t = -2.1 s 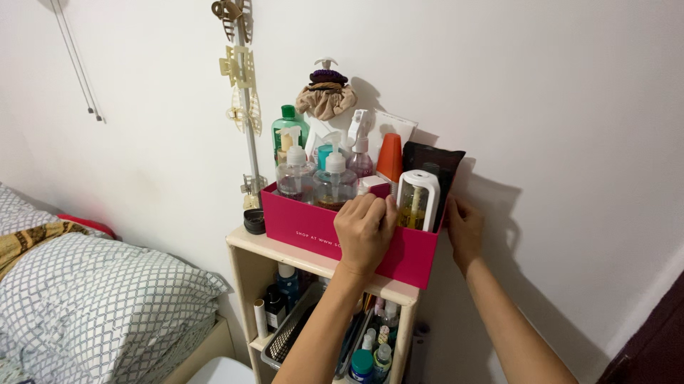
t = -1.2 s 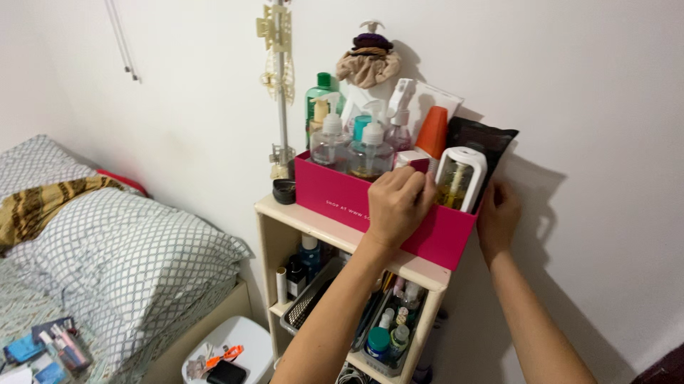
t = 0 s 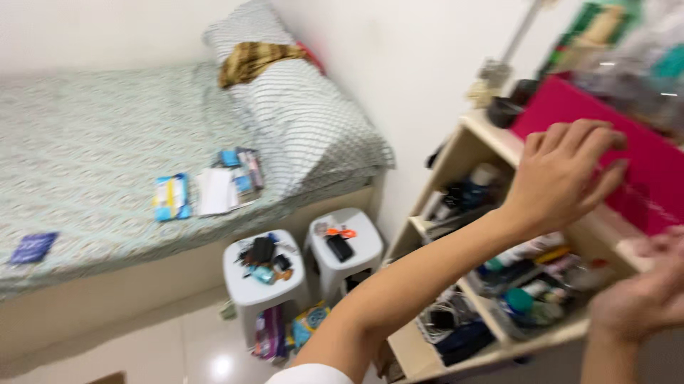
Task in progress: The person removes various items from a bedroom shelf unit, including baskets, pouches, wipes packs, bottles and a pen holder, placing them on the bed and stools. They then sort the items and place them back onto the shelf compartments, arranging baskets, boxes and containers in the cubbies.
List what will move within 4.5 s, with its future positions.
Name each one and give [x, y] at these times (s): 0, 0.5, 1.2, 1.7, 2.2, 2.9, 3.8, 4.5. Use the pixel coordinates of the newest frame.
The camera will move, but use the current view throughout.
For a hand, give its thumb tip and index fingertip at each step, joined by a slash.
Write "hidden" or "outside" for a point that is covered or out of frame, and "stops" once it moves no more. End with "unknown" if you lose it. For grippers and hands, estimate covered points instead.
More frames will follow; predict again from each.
stack of blue sachets and patch packet: [234, 157] [234, 157] [234, 157] [234, 157] [240, 165] [250, 156] [254, 161] [270, 176]
left hand: [618, 171]/[606, 152] [313, 211]/[315, 199] [241, 212]/[246, 201] [218, 191]/[235, 193] [227, 180]/[235, 189] [237, 170]/[247, 177] [242, 172]/[250, 174] [265, 184]/[270, 182]
right hand: [671, 251]/[668, 247] [325, 217]/[302, 211] [250, 209]/[233, 209] [240, 184]/[242, 189] [230, 183]/[247, 166] [250, 171]/[257, 157] [259, 165]/[260, 162] [287, 190]/[287, 189]

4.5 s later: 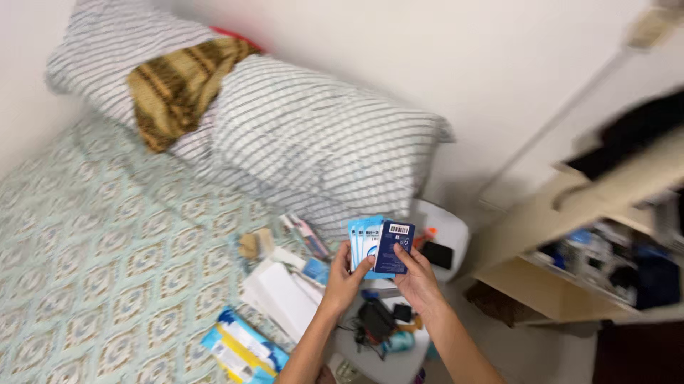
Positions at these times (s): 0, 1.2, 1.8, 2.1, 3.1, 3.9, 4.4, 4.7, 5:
stack of blue sachets and patch packet: [381, 247] [630, 327] [641, 344] [639, 344] [645, 348] [645, 350] [615, 350] [614, 349] [606, 339]
left hand: [372, 258]/[365, 248] [559, 315]/[544, 279] [591, 326]/[586, 299] [594, 332]/[573, 289] [577, 313]/[588, 311] [596, 320]/[612, 320] [594, 355]/[590, 326] [590, 350]/[581, 326] [601, 345]/[593, 319]
right hand: [399, 246]/[392, 242] [679, 340]/[663, 336] [672, 346]/[650, 333] [649, 339]/[637, 317] [632, 357]/[646, 335] [620, 349]/[637, 331] [599, 351]/[604, 328] [606, 353]/[606, 327] [587, 341]/[592, 309]

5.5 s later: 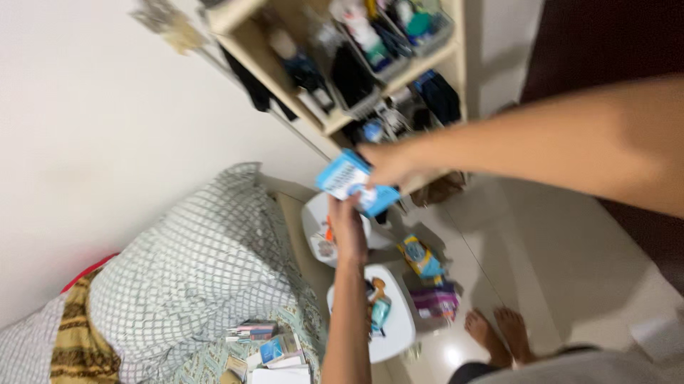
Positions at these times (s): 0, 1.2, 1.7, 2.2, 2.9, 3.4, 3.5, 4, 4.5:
stack of blue sachets and patch packet: [358, 183] [430, 129] [408, 136] [406, 147] [424, 174] [419, 186] stops
left hand: [355, 194]/[345, 175] [437, 138]/[415, 126] [410, 148]/[394, 136] [400, 153]/[396, 149] [418, 178]/[414, 176] [413, 189]/[410, 187] [412, 191]/[411, 187] stops
right hand: [364, 193]/[354, 171] [442, 126]/[429, 118] [417, 141]/[405, 134] [412, 148]/[403, 141] [432, 176]/[423, 171] [427, 187]/[420, 184] stops

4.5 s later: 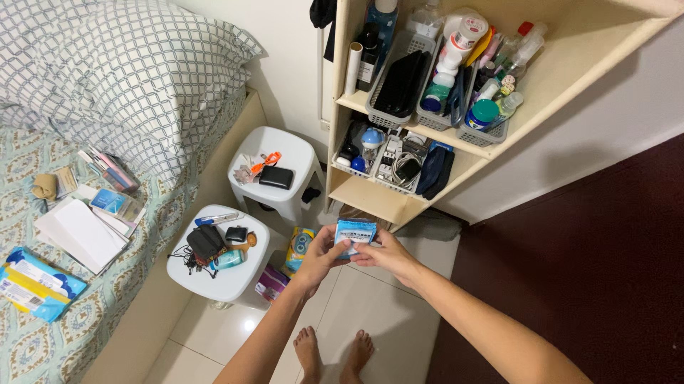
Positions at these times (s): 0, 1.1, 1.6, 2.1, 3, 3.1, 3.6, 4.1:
stack of blue sachets and patch packet: [355, 237] [400, 224] [407, 212] [419, 165] [421, 111] [421, 108] [428, 109] [430, 108]
left hand: [347, 240]/[347, 230] [394, 233]/[390, 211] [399, 218]/[397, 198] [411, 171]/[412, 158] [421, 108]/[419, 97] [421, 104]/[420, 98] [427, 109]/[417, 87] [430, 108]/[418, 96]
right hand: [358, 244]/[358, 233] [402, 230]/[400, 224] [407, 219]/[410, 212] [420, 172]/[424, 166] [452, 129]/[459, 113] [455, 129]/[457, 115] [452, 112]/[457, 107] [461, 116]/[461, 107]

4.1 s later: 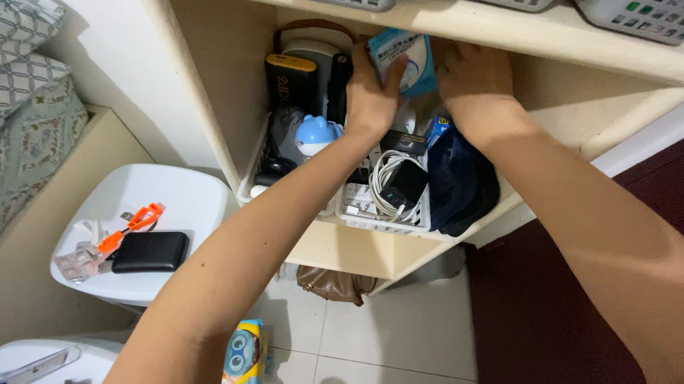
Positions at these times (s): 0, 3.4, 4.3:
left hand: [405, 59]/[377, 49] [417, 32]/[412, 12] [376, 95]/[377, 88]
right hand: [452, 78]/[447, 64] [408, 110]/[401, 70] [417, 94]/[418, 79]

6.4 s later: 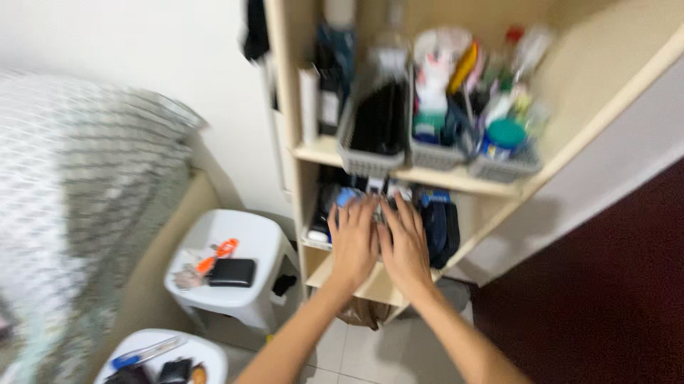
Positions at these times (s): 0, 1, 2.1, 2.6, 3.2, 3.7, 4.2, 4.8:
left hand: [373, 228]/[376, 202] outside outside outside outside outside outside outside
right hand: [382, 227]/[385, 200] outside outside outside outside outside outside outside

